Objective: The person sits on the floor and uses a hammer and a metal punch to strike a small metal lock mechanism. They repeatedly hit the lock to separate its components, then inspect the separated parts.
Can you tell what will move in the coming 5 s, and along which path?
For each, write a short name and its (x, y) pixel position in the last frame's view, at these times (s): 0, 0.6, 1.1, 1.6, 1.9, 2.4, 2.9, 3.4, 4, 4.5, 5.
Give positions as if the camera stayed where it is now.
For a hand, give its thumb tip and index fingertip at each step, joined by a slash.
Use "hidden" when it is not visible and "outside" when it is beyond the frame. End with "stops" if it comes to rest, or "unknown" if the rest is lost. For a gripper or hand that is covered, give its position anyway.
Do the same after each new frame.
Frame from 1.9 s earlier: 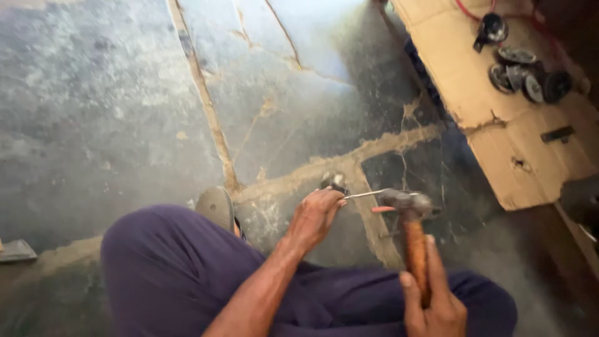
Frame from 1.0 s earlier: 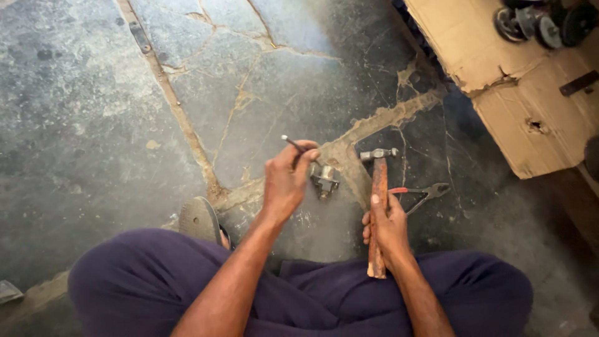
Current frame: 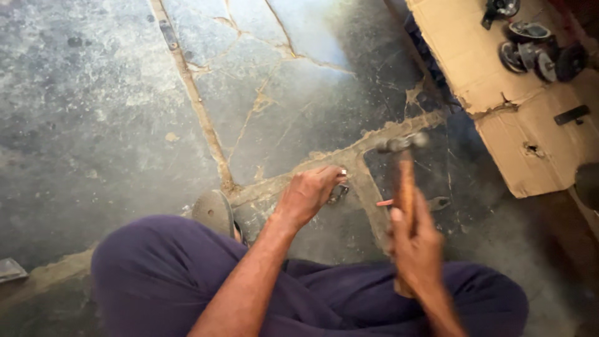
ball-peen hammer with wooden handle: (404, 201) (474, 226) (434, 216) (386, 216) (385, 219) (383, 219) (384, 218) (385, 219) (455, 206) (407, 218) (507, 267)
thin metal punch: (340, 177) (346, 176) (333, 167) (300, 156) (321, 163) (330, 169) (331, 170) (340, 177) (345, 182) (350, 183) (350, 180)
left hand: (339, 180)/(337, 174) (341, 180)/(343, 174) (339, 172)/(336, 168) (308, 151)/(309, 153) (328, 163)/(328, 162) (338, 169)/(336, 166) (341, 171)/(339, 168) (345, 178)/(342, 175) (344, 183)/(344, 178) stops
right hand: (393, 212)/(406, 188) (455, 248)/(498, 202) (424, 241)/(447, 206) (386, 208)/(378, 205) (380, 211)/(376, 208) (378, 212)/(376, 210) (379, 211)/(376, 209) (380, 211)/(376, 207) (433, 217)/(455, 194) (400, 251)/(426, 202) (418, 262)/(453, 231)

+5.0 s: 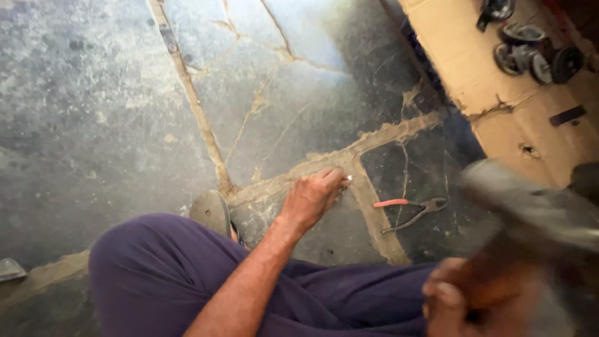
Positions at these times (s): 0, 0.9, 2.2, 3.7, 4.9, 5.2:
ball-peen hammer with wooden handle: (496, 267) (373, 199) (355, 213) (348, 207) (351, 210) (356, 208)
thin metal punch: (345, 181) (316, 164) (366, 179) (309, 175) (326, 189) (329, 186)
left hand: (344, 185)/(340, 181) (324, 167)/(319, 167) (315, 197)/(318, 189) (320, 179)/(315, 175) (328, 190)/(327, 184) (330, 189)/(327, 185)
right hand: (410, 262)/(444, 231) (364, 204)/(383, 180) (379, 164)/(385, 152) (341, 227)/(358, 205) (342, 228)/(358, 207) (352, 218)/(364, 199)

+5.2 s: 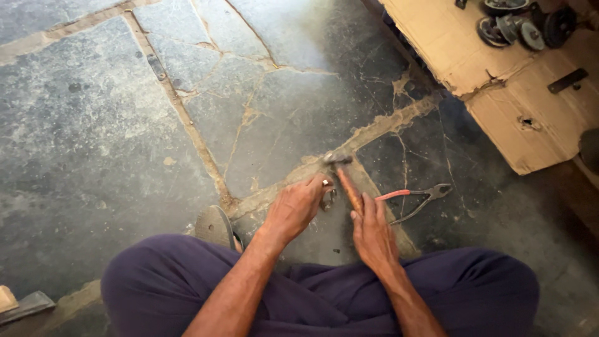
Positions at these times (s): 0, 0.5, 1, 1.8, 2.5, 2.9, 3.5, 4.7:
ball-peen hammer with wooden handle: (357, 203) (438, 209) (365, 228) (391, 195) (344, 199) (344, 199) (344, 199) (349, 203)
thin metal punch: (326, 185) (333, 186) (329, 185) (325, 181) (329, 200) (356, 189) (378, 208) (333, 190)
left hand: (327, 189)/(324, 184) (330, 192)/(325, 188) (325, 190)/(323, 189) (328, 186)/(326, 180) (315, 206)/(324, 177) (311, 198)/(335, 182) (324, 210)/(334, 176) (331, 194)/(330, 183)
right hand: (356, 213)/(366, 193) (425, 239)/(449, 202) (372, 257)/(383, 206) (388, 220)/(409, 182) (322, 202)/(331, 175) (389, 168)/(372, 176) (381, 199)/(376, 200) (344, 220)/(357, 197)

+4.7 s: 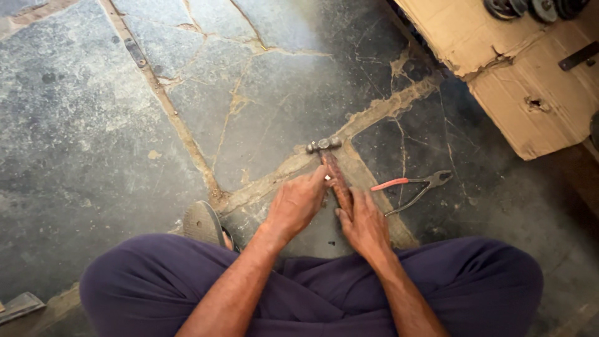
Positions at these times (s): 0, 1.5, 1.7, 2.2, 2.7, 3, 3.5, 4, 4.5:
ball-peen hammer with wooden handle: (343, 193) (381, 226) (465, 241) (407, 222) (398, 212) (394, 210) (398, 205) (380, 220) (382, 217)
thin metal punch: (327, 181) (338, 176) (341, 177) (333, 171) (321, 169) (322, 172) (334, 181) (332, 181) (334, 175)
left hand: (325, 185)/(323, 173) (336, 183)/(332, 178) (338, 184)/(333, 180) (333, 181)/(328, 178) (328, 175)/(320, 173) (329, 178)/(320, 177) (332, 186)/(329, 181) (335, 185)/(329, 181) (335, 182)/(333, 175)
right hand: (340, 209)/(353, 186) (390, 262)/(408, 212) (428, 275)/(469, 235) (406, 255)/(431, 211) (400, 211)/(387, 215) (396, 210)/(384, 216) (390, 221)/(392, 201) (388, 260)/(406, 210) (398, 259)/(416, 210)

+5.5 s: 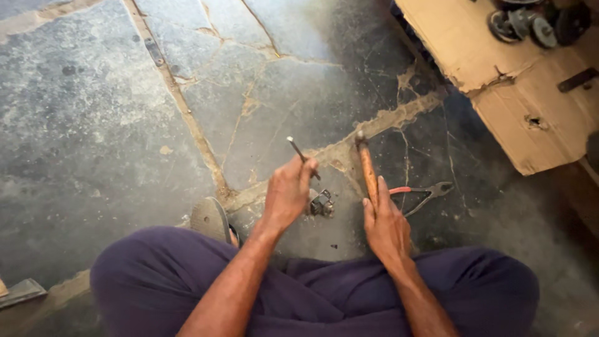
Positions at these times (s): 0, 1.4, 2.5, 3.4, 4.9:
ball-peen hammer with wooden handle: (372, 187) (361, 194) (382, 239) (392, 233) (349, 199)
thin metal punch: (304, 158) (322, 187) (329, 199) (329, 196) (372, 210)
left hand: (312, 161)/(311, 164) (328, 196)/(321, 195) (328, 202)/(323, 200) (329, 201)/(329, 195) (326, 225)/(326, 182)
right hand: (366, 201)/(383, 175) (350, 213)/(369, 182) (391, 277)/(392, 218) (391, 264)/(403, 215) (367, 205)/(366, 198)

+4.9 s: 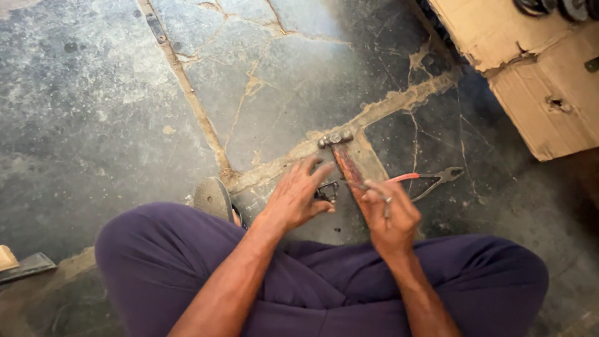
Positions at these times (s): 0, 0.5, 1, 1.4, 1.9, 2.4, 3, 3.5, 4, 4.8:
ball-peen hammer with wooden handle: (355, 183) (355, 183) (356, 183) (356, 183) (357, 180) (406, 238) (375, 222) (559, 282) (408, 222) (383, 232)
thin metal punch: (378, 194) (308, 161) (309, 175) (320, 178) (325, 182) (332, 183) (329, 181) (330, 182) (322, 176) (329, 188)
left hand: (330, 209)/(331, 165) (313, 178)/(310, 168) (318, 181)/(316, 173) (322, 186)/(320, 179) (325, 186)/(323, 179) (326, 186)/(328, 180) (326, 187)/(322, 184) (324, 187)/(325, 182) (322, 184)/(323, 179) (320, 191)/(328, 184)
right hand: (373, 189)/(372, 182) (362, 186)/(377, 165) (352, 203)/(367, 175) (352, 203)/(367, 176) (357, 198)/(368, 173) (403, 257)/(425, 211) (389, 258)/(398, 207) (467, 269)/(519, 226) (411, 254)/(431, 208) (389, 264)/(407, 217)

